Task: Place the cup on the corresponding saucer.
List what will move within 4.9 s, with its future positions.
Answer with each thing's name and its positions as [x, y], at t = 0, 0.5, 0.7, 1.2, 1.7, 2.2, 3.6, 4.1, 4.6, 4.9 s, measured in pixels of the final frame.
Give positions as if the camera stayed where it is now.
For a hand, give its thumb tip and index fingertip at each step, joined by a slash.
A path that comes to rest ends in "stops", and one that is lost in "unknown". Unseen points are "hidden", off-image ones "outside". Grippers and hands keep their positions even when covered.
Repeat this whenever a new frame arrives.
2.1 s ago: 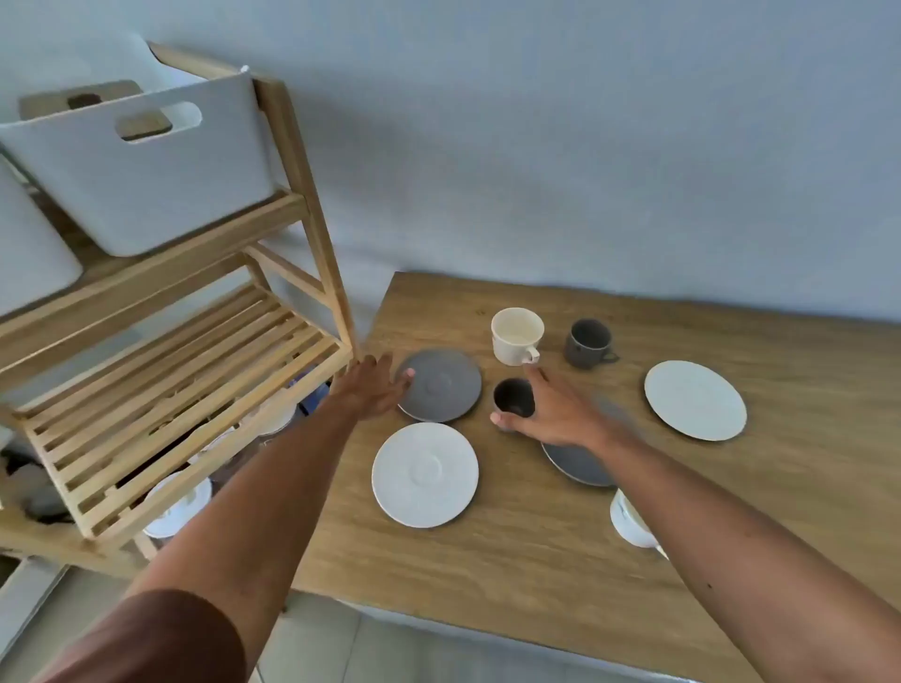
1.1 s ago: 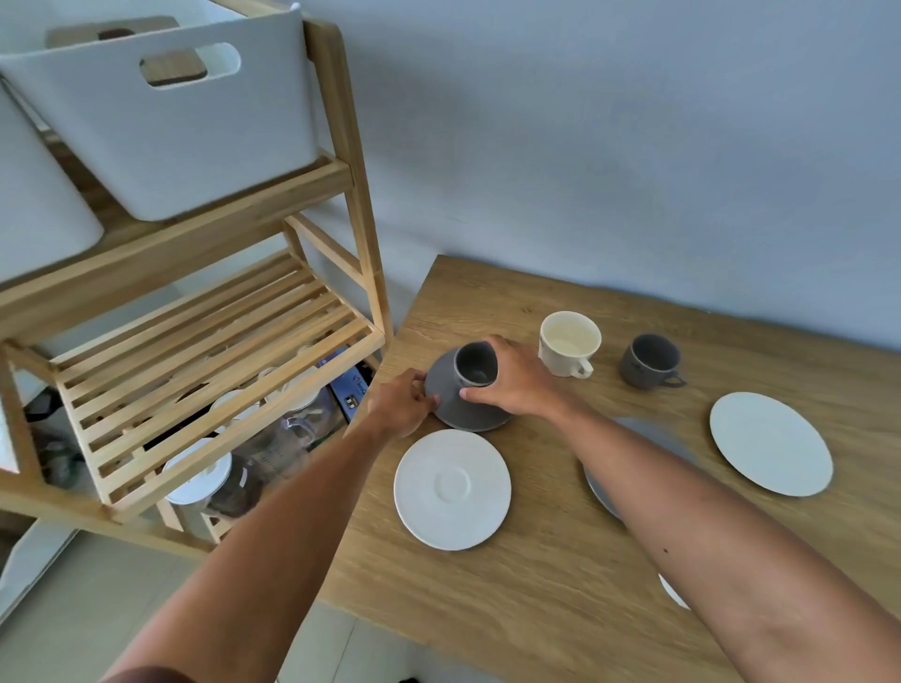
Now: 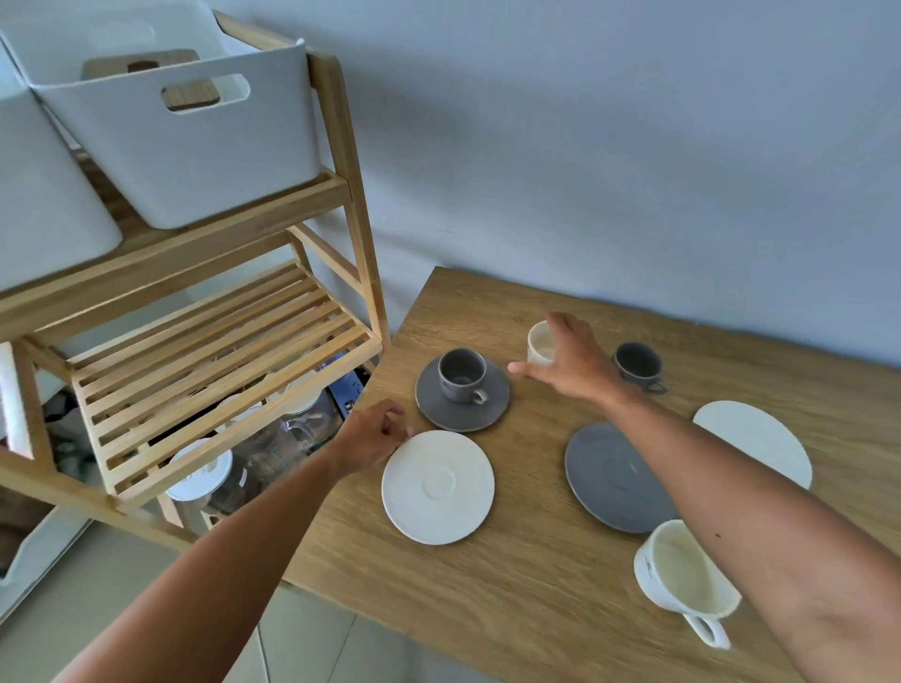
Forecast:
white cup: [545, 345] [557, 350] [560, 350] [519, 376] [435, 481] [428, 479] [480, 477] stops
gray cup: [636, 368] [636, 368] [636, 368] [636, 368] [636, 368] [636, 368] [636, 368] [646, 369] [641, 451] [634, 461]
left hand: [413, 429]/[404, 416] [413, 458]/[400, 454] [410, 457]/[398, 454] [410, 456]/[396, 452] [400, 456]/[394, 455] [399, 458]/[395, 457] [582, 442]/[567, 423] [580, 452]/[567, 445] stops
right hand: [510, 368]/[543, 318] [537, 377]/[571, 332] [537, 370]/[571, 334] [499, 406]/[528, 340] [428, 518]/[447, 453] [415, 527]/[452, 426] [639, 404]/[675, 344] [632, 394]/[652, 355] [637, 484]/[646, 427] [629, 497]/[636, 433]

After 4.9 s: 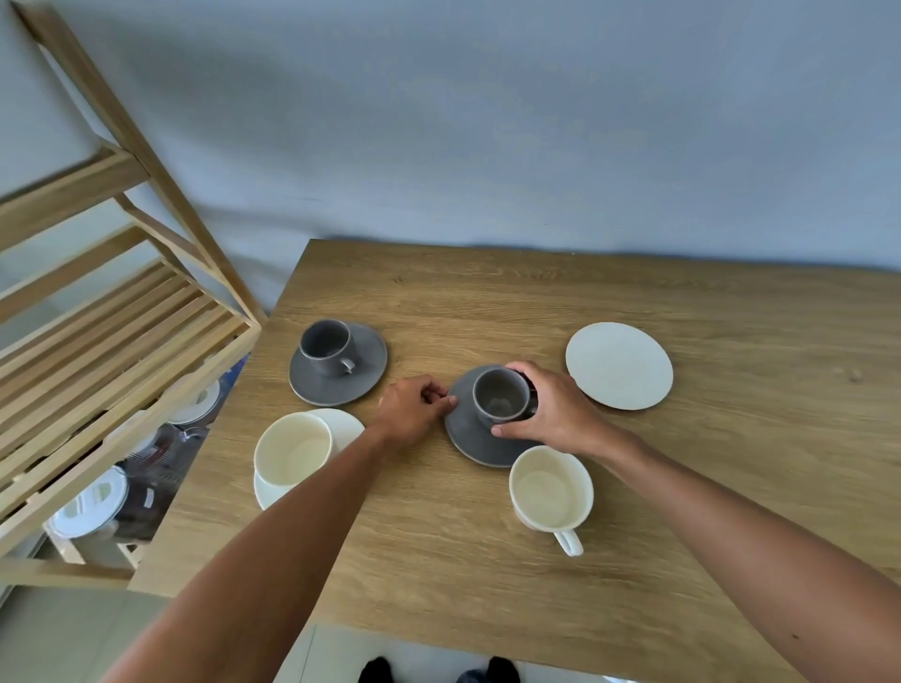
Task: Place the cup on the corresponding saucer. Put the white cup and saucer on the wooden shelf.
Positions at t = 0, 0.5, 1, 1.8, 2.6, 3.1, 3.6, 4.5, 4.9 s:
white cup: [550, 490] [550, 490] [550, 490] [574, 469] [630, 341] [631, 337] [623, 347] [616, 292] [535, 234]
white saucer: [619, 366] [619, 366] [619, 366] [619, 366] [619, 366] [619, 366] [614, 365] [613, 317] [534, 267]
left hand: [455, 398]/[448, 397] [452, 383]/[447, 382] [535, 342]/[530, 339] [576, 348]/[574, 337] [575, 347]/[571, 337] [572, 346]/[570, 336] [580, 368]/[574, 337] [571, 322]/[571, 291] [492, 278]/[489, 246]
right hand: [490, 435]/[497, 371] [515, 436]/[543, 354] [545, 513]/[598, 429] [539, 500]/[593, 441] [604, 364]/[641, 327] [619, 344]/[651, 320] [660, 373]/[667, 353] [647, 327]/[656, 292] [569, 271]/[577, 235]

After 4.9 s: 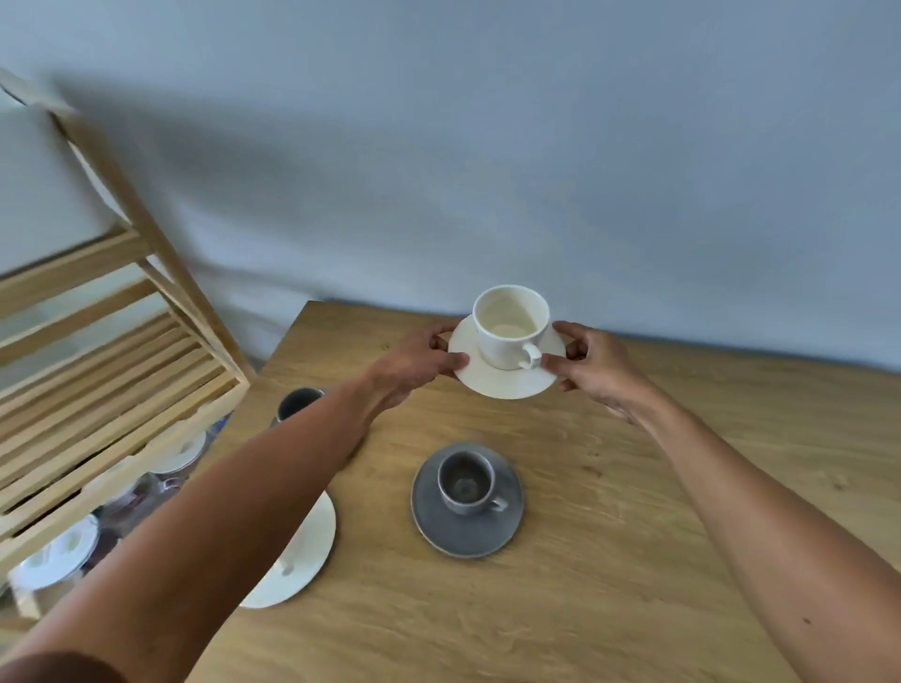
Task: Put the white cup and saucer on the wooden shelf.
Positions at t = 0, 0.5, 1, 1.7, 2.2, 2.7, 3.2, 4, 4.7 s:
white cup: [510, 324] [268, 317] [105, 366] [121, 371] [126, 337] [129, 336] [113, 341] stops
white saucer: [507, 356] [262, 352] [104, 395] [128, 393] [132, 356] stops
left hand: [465, 364]/[466, 331] [221, 368]/[222, 332] [61, 422]/[67, 388] [97, 411]/[93, 391] [107, 372]/[101, 355] [105, 365]/[100, 355] [81, 375]/[64, 366] [86, 431]/[71, 398] [191, 545]/[190, 504]
right hand: [541, 362]/[552, 325] [303, 350]/[319, 311] [143, 384]/[166, 346] [151, 384]/[158, 361] [152, 351]/[162, 336] [154, 348]/[168, 332] [160, 356]/[171, 339] [181, 385]/[192, 345] [316, 495]/[313, 462]

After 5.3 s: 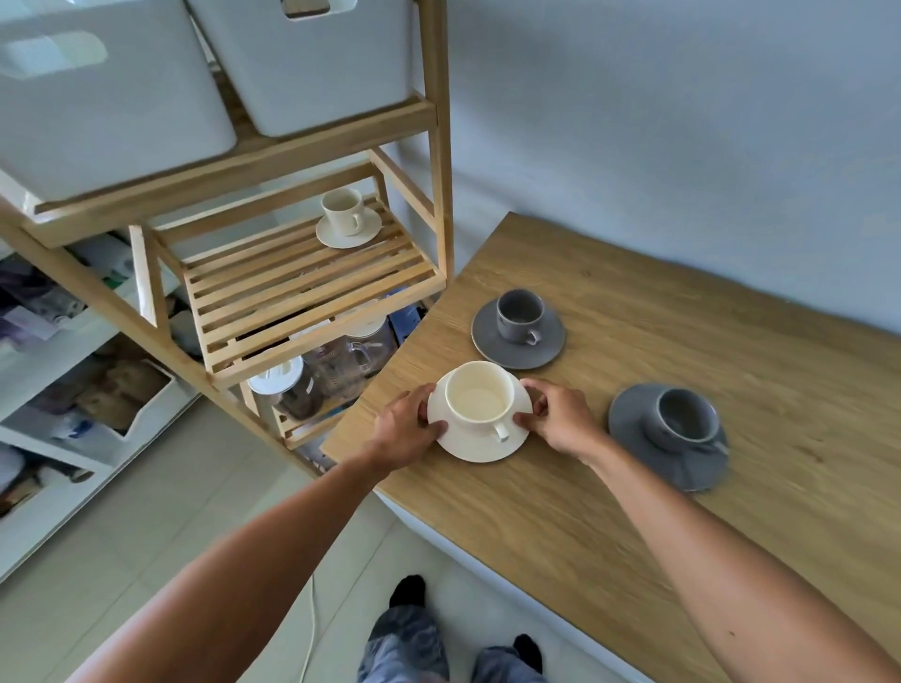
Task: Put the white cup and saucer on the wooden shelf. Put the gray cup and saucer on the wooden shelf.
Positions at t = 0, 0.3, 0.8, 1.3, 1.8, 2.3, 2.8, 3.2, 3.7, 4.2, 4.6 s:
white cup: [479, 397] [472, 394] [413, 363] [307, 281] [264, 245] [240, 241] [238, 243] [245, 242] stops
white saucer: [479, 415] [474, 415] [424, 388] [329, 309] [285, 271] [260, 262] stops
left hand: [448, 424]/[439, 387] [440, 418]/[433, 382] [387, 393]/[381, 357] [291, 317]/[284, 289] [253, 277]/[253, 260] [232, 277]/[230, 263] [235, 273]/[226, 261] [227, 274]/[198, 261] [256, 274]/[240, 254] [380, 241]/[373, 215] [468, 276]/[463, 252]
right hand: [513, 414]/[518, 380] [503, 416]/[511, 378] [452, 382]/[456, 345] [352, 299]/[355, 272] [305, 265]/[308, 245] [281, 255]/[276, 241] [276, 255]/[278, 247] [284, 261]/[295, 243] [333, 274]/[337, 243] [468, 240]/[474, 204] [562, 284]/[567, 253]

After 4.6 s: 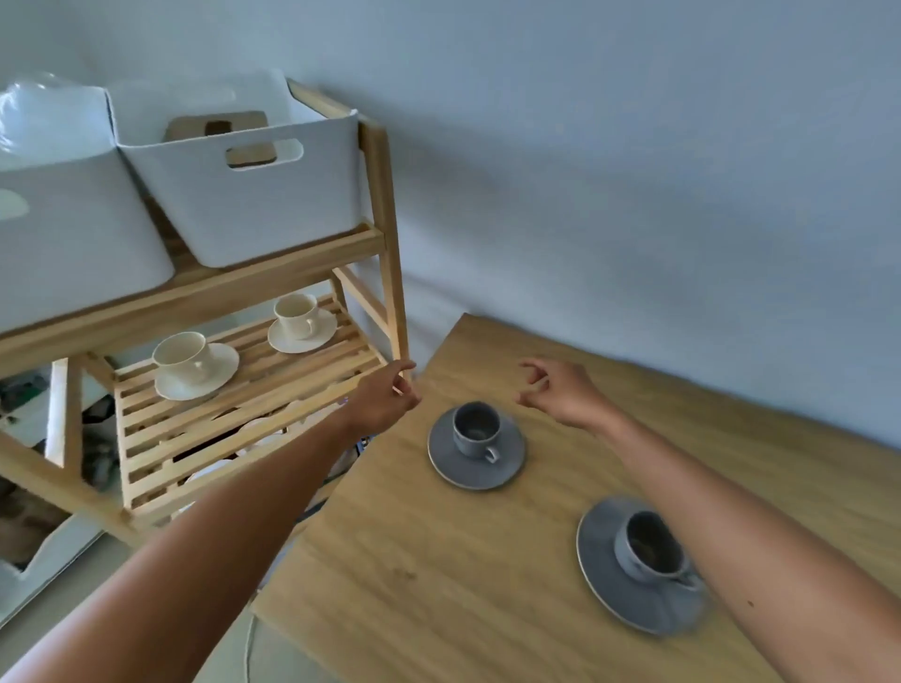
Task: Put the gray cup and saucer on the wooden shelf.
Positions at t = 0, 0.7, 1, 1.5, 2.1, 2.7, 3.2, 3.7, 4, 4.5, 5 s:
small gray cup: [476, 430] [476, 429] [476, 430] [439, 414] [334, 376] [322, 357] stops
small gray saucer: [477, 448] [475, 449] [475, 449] [443, 434] [338, 394] [326, 373] stops
left hand: [420, 395]/[414, 367] [449, 441]/[444, 415] [445, 436]/[440, 414] [408, 425]/[409, 403] [295, 390]/[305, 374] [296, 368]/[299, 354] [297, 370]/[299, 361] [293, 377]/[284, 364] [287, 377]/[286, 358] [461, 384]/[457, 354] [603, 470]/[599, 433]
right hand: [515, 400]/[518, 366] [502, 448]/[511, 414] [502, 446]/[510, 411] [471, 428]/[479, 392] [364, 387]/[371, 358] [348, 362]/[354, 340] [353, 364]/[358, 345] [351, 370]/[360, 353] [367, 371]/[376, 346] [537, 392]/[546, 358] [713, 507]/[719, 467]

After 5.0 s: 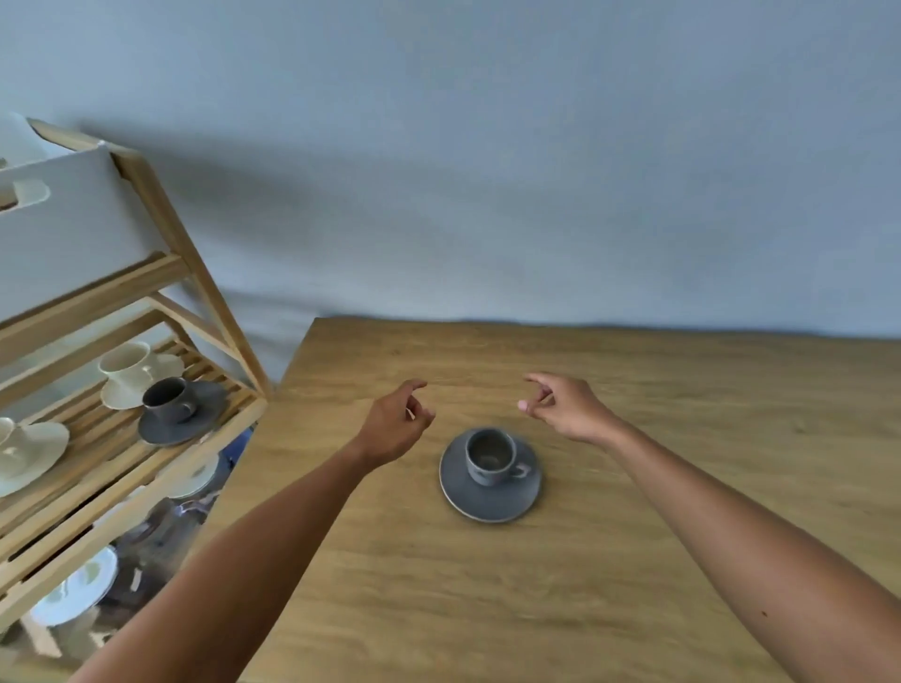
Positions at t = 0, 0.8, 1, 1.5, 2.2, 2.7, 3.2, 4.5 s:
gray cup: [491, 456] [490, 452] [487, 445] [442, 415] [193, 433] [60, 480] [45, 487] [47, 477]
large gray saucer: [490, 476] [489, 472] [487, 466] [445, 436] [210, 452] [83, 496] [67, 501] [57, 492]
left hand: [433, 407]/[428, 380] [460, 481]/[447, 444] [457, 471]/[448, 436] [411, 439]/[403, 407] [161, 466]/[151, 436] [25, 523]/[14, 494] [17, 528]/[5, 503] [6, 524]/outside
right hand: [518, 406]/[521, 377] [520, 464]/[520, 432] [518, 457]/[518, 426] [476, 427]/[476, 395] [240, 433]/[239, 402] [113, 466]/[115, 438] [92, 473]/[90, 445] [104, 466]/[112, 439]

